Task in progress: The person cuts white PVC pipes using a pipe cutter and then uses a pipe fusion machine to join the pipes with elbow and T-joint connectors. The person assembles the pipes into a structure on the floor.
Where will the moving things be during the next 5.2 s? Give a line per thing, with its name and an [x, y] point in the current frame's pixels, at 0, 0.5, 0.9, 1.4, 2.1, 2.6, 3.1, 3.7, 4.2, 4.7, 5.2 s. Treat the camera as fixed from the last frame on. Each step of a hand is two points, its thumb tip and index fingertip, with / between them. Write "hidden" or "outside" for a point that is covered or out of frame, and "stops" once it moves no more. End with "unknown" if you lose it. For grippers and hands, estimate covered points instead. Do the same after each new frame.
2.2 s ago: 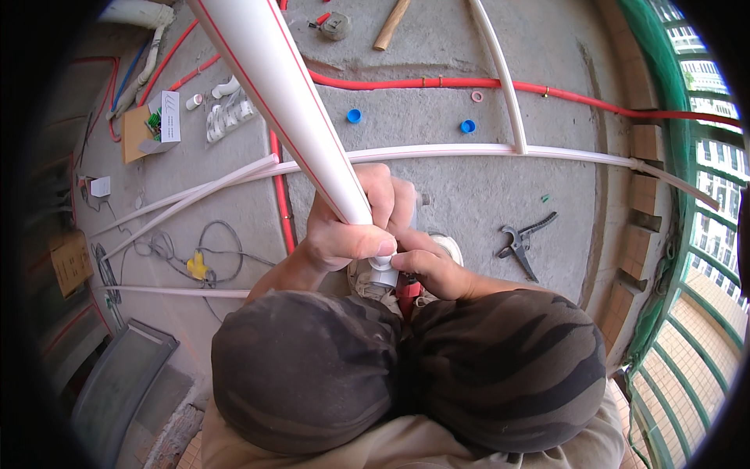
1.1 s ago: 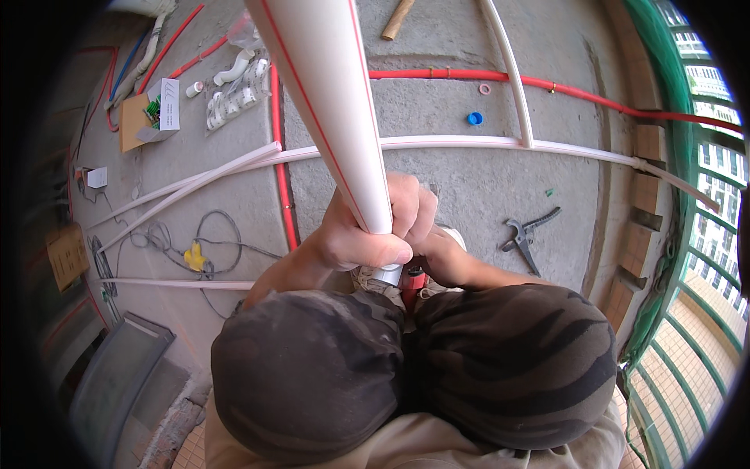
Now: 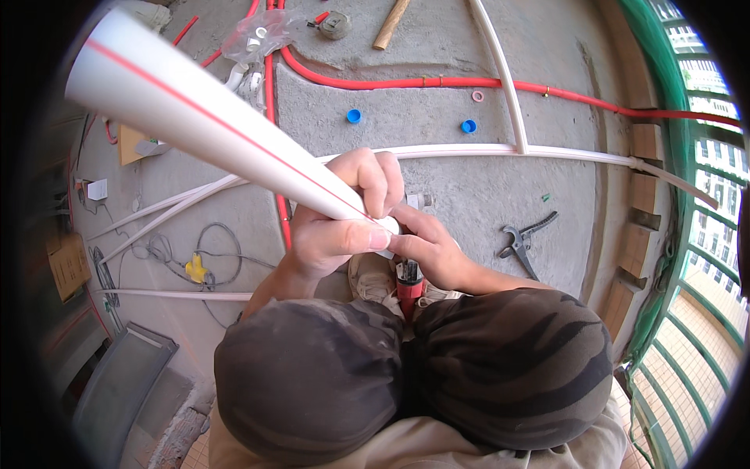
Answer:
short white pipe with elbow fitting: [264, 152] [270, 131] [237, 190] [237, 183] [298, 109] [300, 113] [357, 126] [315, 108] [318, 109] [321, 132] [306, 127]
left hand: [380, 238]/[370, 206] [377, 195]/[361, 192] [364, 207]/[351, 208] [381, 214]/[363, 213] [359, 115]/[348, 129] [400, 149]/[381, 160] [369, 110]/[379, 128] [360, 115]/[348, 127] [372, 115]/[360, 134] [389, 154]/[371, 163] [359, 138]/[339, 149]
right hand: [389, 243]/[372, 220] [394, 229]/[377, 213] [391, 221]/[380, 209] [399, 212]/[395, 214] [397, 209]/[380, 201] [396, 220]/[388, 202] [412, 191]/[375, 203] [408, 215]/[385, 195] [389, 253]/[380, 225] [393, 261]/[397, 241] [372, 253]/[382, 229]

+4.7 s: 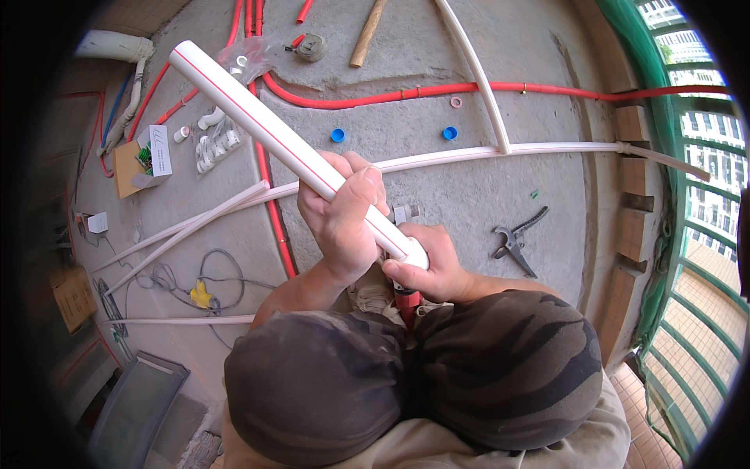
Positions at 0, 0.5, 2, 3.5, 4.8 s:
short white pipe with elbow fitting: [302, 158] [290, 155] [205, 257] [324, 110] [324, 110]
medium white pipe with red stripe: [480, 73] [480, 73] [480, 73] [303, 99] [150, 121]
left hand: [368, 172]/[352, 182] [340, 159]/[322, 171] [99, 210]/[177, 192] [382, 129]/[388, 103] [183, 91]/[171, 86]
right hand: [385, 272]/[388, 253] [364, 266]/[373, 242] [411, 181]/[391, 360] [429, 160]/[442, 151] [442, 152]/[444, 151]

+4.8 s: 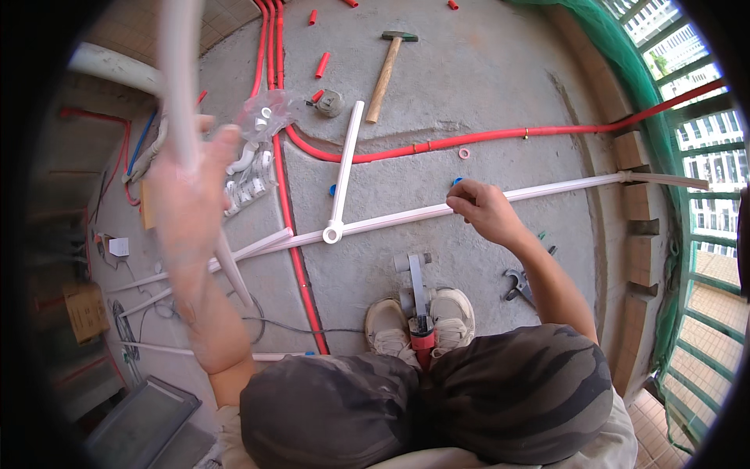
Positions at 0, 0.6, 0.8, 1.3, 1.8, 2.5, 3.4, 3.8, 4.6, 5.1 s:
short white pipe with elbow fitting: [346, 170] [346, 170] [346, 170] [327, 160] [353, 114] [517, 128] [587, 241] [593, 221] [582, 229] [563, 189]
medium white pipe with red stripe: [193, 164] [310, 193] [349, 187] [278, 259] [326, 211] [296, 210] [251, 241] [259, 253] [294, 225] [296, 221]
left hand: [221, 141]/[206, 132] [152, 187]/[175, 190] [304, 223]/[273, 199] [324, 219]/[308, 215] [350, 204]/[335, 199] [356, 210]/[353, 191] [287, 221]/[261, 220] [300, 233]/[281, 240] [347, 233]/[343, 224] [361, 239]/[352, 222]
right hand: [452, 201]/[455, 201] [423, 200]/[418, 179] [417, 193]/[420, 190] [481, 171]/[488, 172] [395, 226]/[392, 194] [478, 194]/[476, 191] [476, 238]/[483, 198] [476, 232]/[489, 204] [457, 242]/[464, 218] [455, 242]/[459, 222]

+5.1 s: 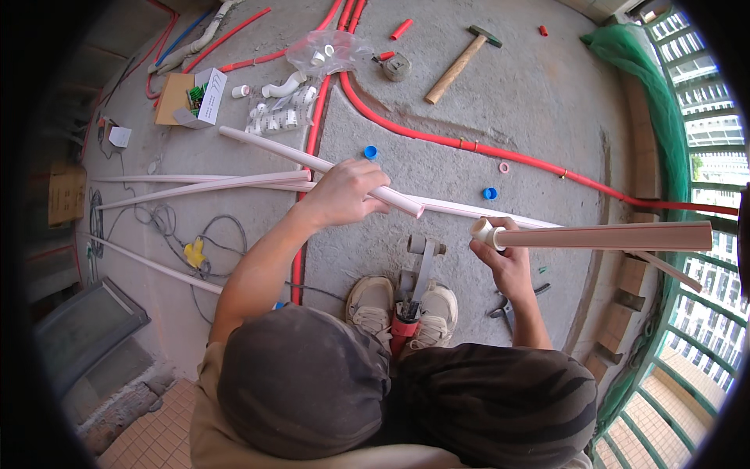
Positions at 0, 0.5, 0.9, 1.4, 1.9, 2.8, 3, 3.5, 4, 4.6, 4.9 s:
short white pipe with elbow fitting: [586, 237] [586, 250] [585, 241] [585, 243] [584, 252] [577, 284] [555, 309] [532, 303] [513, 318] [514, 315] [522, 311]
medium white pipe with red stripe: [325, 168] [295, 173] [269, 178] [270, 166] [288, 171] [298, 178] [294, 197] [286, 248] [293, 260] stops
left hand: [383, 209]/[381, 189] [352, 194]/[349, 193] [312, 204]/[314, 197] [321, 193]/[327, 168] [332, 209]/[344, 183] [351, 215]/[355, 194] [363, 229]/[365, 208] [370, 278]/[359, 267] [373, 289]/[362, 279] stops
right hand: [472, 245]/[481, 228] [477, 251]/[485, 231] [477, 247]/[486, 228] [477, 248]/[485, 231] [476, 254]/[485, 236] [473, 271]/[484, 254] [464, 277]/[474, 257] [448, 299]/[451, 280] [438, 306]/[438, 286] [436, 308]/[437, 287] [432, 309]/[436, 292]

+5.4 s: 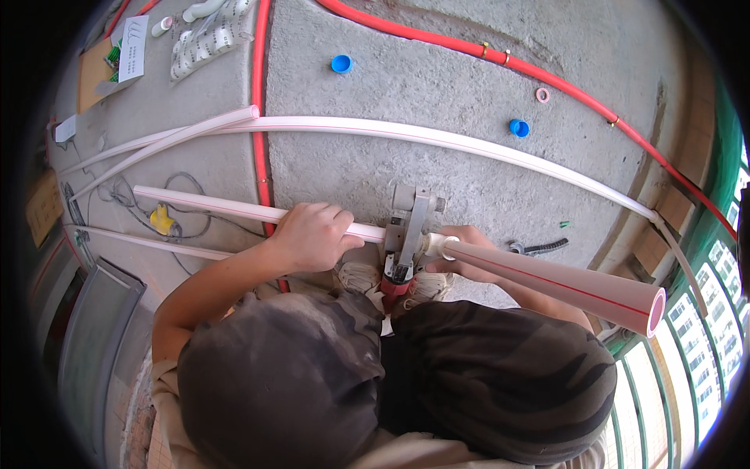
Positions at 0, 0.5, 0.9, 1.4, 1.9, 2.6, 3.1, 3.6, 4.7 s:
short white pipe with elbow fitting: [539, 273] [540, 286] [530, 311] [532, 306] [526, 316] [518, 320] [521, 319] [530, 253] [532, 275]
left hand: [360, 243]/[339, 230] [362, 244]/[347, 234] [368, 246]/[351, 237] [368, 250]/[350, 239] [348, 247]/[321, 233] [349, 246]/[320, 237] [351, 247]/[322, 234] [358, 237]/[326, 224] [368, 242]/[336, 227]
right hand: [433, 269]/[434, 249] [432, 267]/[435, 254] [432, 266]/[431, 255] [429, 267]/[427, 252] [429, 268]/[425, 250] [425, 268]/[418, 247] [423, 264]/[423, 252] stops

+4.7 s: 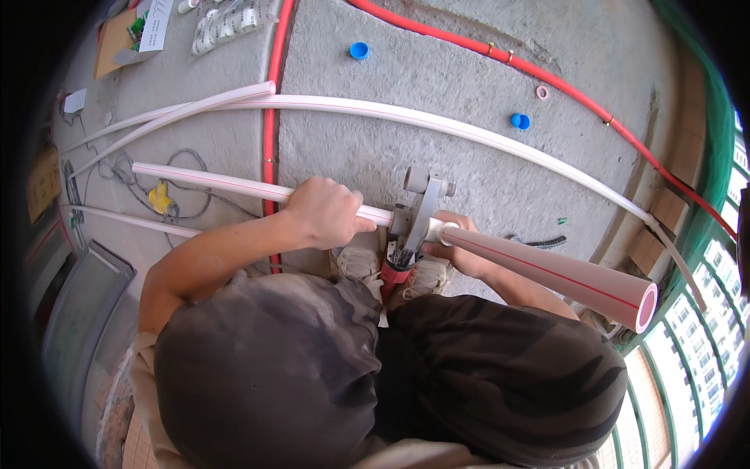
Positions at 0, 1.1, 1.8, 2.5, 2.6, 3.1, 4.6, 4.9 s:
short white pipe with elbow fitting: [533, 265] [532, 266] [541, 269] [596, 245] [605, 304] [637, 306] [613, 333] [616, 334]
medium white pipe with red stripe: [262, 190] [263, 190] [216, 214] [241, 189] [258, 186] [284, 180] [255, 183] [256, 183]
left hand: [370, 228]/[338, 213] [372, 228]/[353, 214] [297, 220]/[276, 212] [361, 229]/[331, 207] [386, 224]/[354, 203] [430, 241]/[402, 213] [417, 251]/[400, 225] [412, 248]/[393, 223]
right hand: [426, 251]/[427, 237] [429, 250]/[437, 222] [437, 251]/[444, 231] [492, 253]/[499, 235] [501, 252]/[515, 228] [479, 264]/[504, 214] [458, 261]/[479, 224] [451, 258]/[469, 225]

